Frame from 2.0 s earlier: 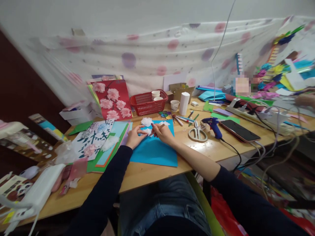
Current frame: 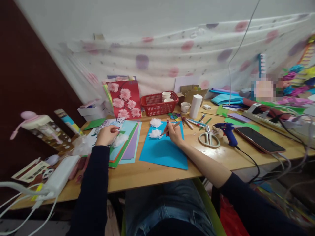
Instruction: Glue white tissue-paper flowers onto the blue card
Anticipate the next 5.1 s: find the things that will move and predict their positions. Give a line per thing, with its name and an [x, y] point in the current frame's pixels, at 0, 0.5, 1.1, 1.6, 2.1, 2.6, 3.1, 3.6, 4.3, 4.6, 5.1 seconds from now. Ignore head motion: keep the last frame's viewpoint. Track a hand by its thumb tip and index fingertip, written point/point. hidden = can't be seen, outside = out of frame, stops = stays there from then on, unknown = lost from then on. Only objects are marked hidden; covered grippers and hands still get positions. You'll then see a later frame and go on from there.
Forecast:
small white tissue piece: hidden hidden hidden hidden [116, 135] [128, 146] [128, 141] [159, 137] [160, 138] hidden hidden
left hand: [118, 132]/[119, 129] [106, 137]/[107, 132] [113, 134]/[107, 127] [116, 134]/[113, 127] [118, 131]/[116, 132] [126, 143]/[126, 141] [131, 137]/[127, 137] [159, 137]/[159, 133] [152, 134]/[153, 130] [150, 151]/[148, 133] unknown
right hand: [168, 120]/[165, 132] [168, 121]/[166, 132] [167, 122]/[165, 133] [167, 122]/[165, 133] [167, 123]/[165, 133] [167, 123]/[165, 134] [168, 122]/[166, 133] [172, 121]/[167, 133] [165, 124]/[163, 134] [163, 125]/[162, 135] [158, 128]/[161, 135]

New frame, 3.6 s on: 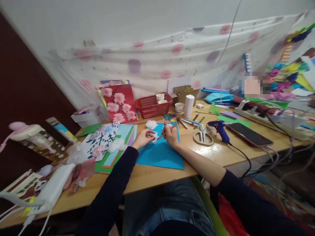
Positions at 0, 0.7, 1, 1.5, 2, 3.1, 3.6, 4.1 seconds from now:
red pencil: [167, 131] [164, 131] [162, 132] [160, 133] [164, 132] stops
small white tissue piece: hidden hidden hidden hidden hidden [124, 149] [144, 140] [155, 140]
left hand: [155, 139]/[155, 135] [147, 136]/[149, 132] [147, 153]/[144, 136] unknown
right hand: [166, 122]/[162, 134] [159, 126]/[158, 136] [157, 126]/[158, 136] [153, 130]/[156, 137] [165, 123]/[162, 133] [165, 122]/[162, 134] [157, 127]/[157, 137] [162, 125]/[159, 135]

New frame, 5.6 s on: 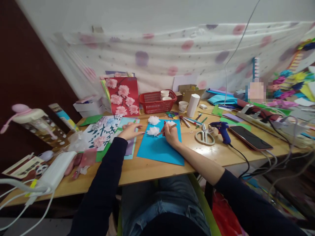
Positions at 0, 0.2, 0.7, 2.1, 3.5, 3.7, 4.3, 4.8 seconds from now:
small white tissue piece: hidden [126, 142] [142, 135] hidden hidden hidden hidden hidden
small white tissue piece: hidden hidden hidden hidden hidden hidden [125, 130] [139, 135]
left hand: [143, 136]/[143, 129] [129, 137]/[128, 136] [140, 133]/[138, 134] [153, 145]/[151, 124] [116, 131]/[113, 131] [117, 128]/[113, 129] [130, 125]/[126, 123] [144, 135]/[144, 130]
right hand: [165, 121]/[162, 132] [167, 121]/[163, 131] [162, 122]/[160, 132] [155, 127]/[157, 134] [169, 119]/[165, 129] [169, 120]/[165, 129] [168, 119]/[163, 130] [164, 121]/[161, 130]

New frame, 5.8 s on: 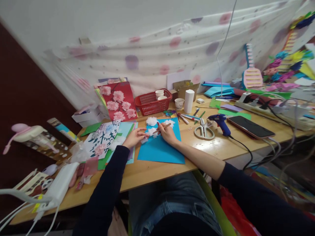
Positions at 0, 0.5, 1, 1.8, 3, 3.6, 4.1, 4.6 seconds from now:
blue card: [160, 143] [160, 143] [160, 143] [160, 143] [162, 143] [166, 137] stops
red pencil: [163, 128] [164, 127] [166, 127] [161, 130] [164, 126] [175, 117] [174, 122] [171, 123]
small white tissue piece: [144, 140] [141, 144] [153, 137] hidden hidden hidden hidden hidden
left hand: [147, 138]/[147, 130] [143, 141]/[143, 134] [154, 135]/[153, 128] [149, 145]/[147, 129] [152, 147]/[148, 129] [158, 144]/[147, 125] [155, 194]/[165, 171] [108, 135]/[111, 129]
right hand: [158, 122]/[158, 130] [158, 122]/[158, 130] [162, 120]/[160, 130] [154, 127]/[157, 135] [162, 117]/[162, 127] [173, 109]/[171, 119] [167, 116]/[168, 125] [165, 117]/[167, 126]

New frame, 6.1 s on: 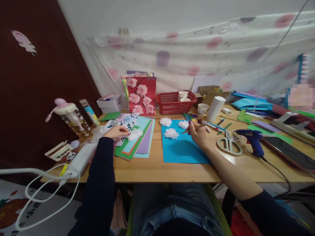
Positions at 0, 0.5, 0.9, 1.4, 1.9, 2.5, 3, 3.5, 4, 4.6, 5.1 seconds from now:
red pencil: [193, 129] [193, 129] [194, 129] [194, 129] [194, 129] [187, 131] [184, 131] [187, 133] [183, 133] [180, 133] [187, 131]
small white tissue piece: hidden hidden hidden hidden [126, 131] [163, 133] [168, 138] [171, 137] [173, 133] hidden hidden
left hand: [131, 135]/[128, 135] [130, 136]/[128, 135] [131, 135]/[132, 133] [131, 136]/[131, 131] [128, 134]/[126, 129] [160, 133]/[161, 130] [168, 137]/[166, 135] [171, 136]/[170, 131] [171, 136]/[173, 132] [168, 147]/[168, 128] [168, 147]/[166, 128]
right hand: [189, 122]/[187, 131] [189, 122]/[187, 131] [189, 122]/[187, 131] [189, 121]/[188, 131] [190, 121]/[188, 130] [181, 126]/[180, 135] [178, 125]/[177, 134] [183, 126]/[179, 135] [178, 127]/[177, 137] [174, 130]/[176, 137] [184, 125]/[180, 134]

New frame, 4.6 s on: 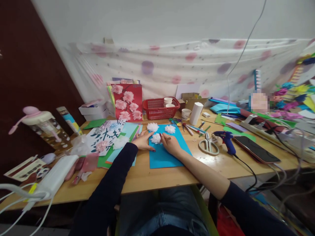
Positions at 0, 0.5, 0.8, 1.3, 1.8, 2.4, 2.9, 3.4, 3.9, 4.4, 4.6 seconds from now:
red pencil: [165, 138] [171, 136] [171, 136] [167, 137] [173, 135] [180, 130] [175, 132] [175, 133] [169, 136] [171, 135] [173, 135]
small white tissue piece: hidden hidden hidden hidden hidden hidden hidden [116, 133] [144, 136] [158, 143] [159, 143]
left hand: [154, 152]/[155, 133] [155, 152]/[153, 134] [155, 152]/[153, 134] [155, 152]/[153, 134] [155, 152]/[153, 134] [162, 151]/[153, 129] [112, 138]/[110, 139] [116, 130]/[115, 132] [143, 133]/[142, 133] [158, 141]/[157, 142] [159, 140]/[158, 141]
right hand: [159, 135]/[162, 142] [167, 130]/[165, 139] [167, 130]/[165, 139] [161, 132]/[163, 140] [174, 126]/[170, 136] [183, 121]/[180, 129] [178, 122]/[174, 132] [177, 123]/[173, 133] [164, 130]/[164, 139] [167, 127]/[168, 137] [171, 126]/[167, 137]

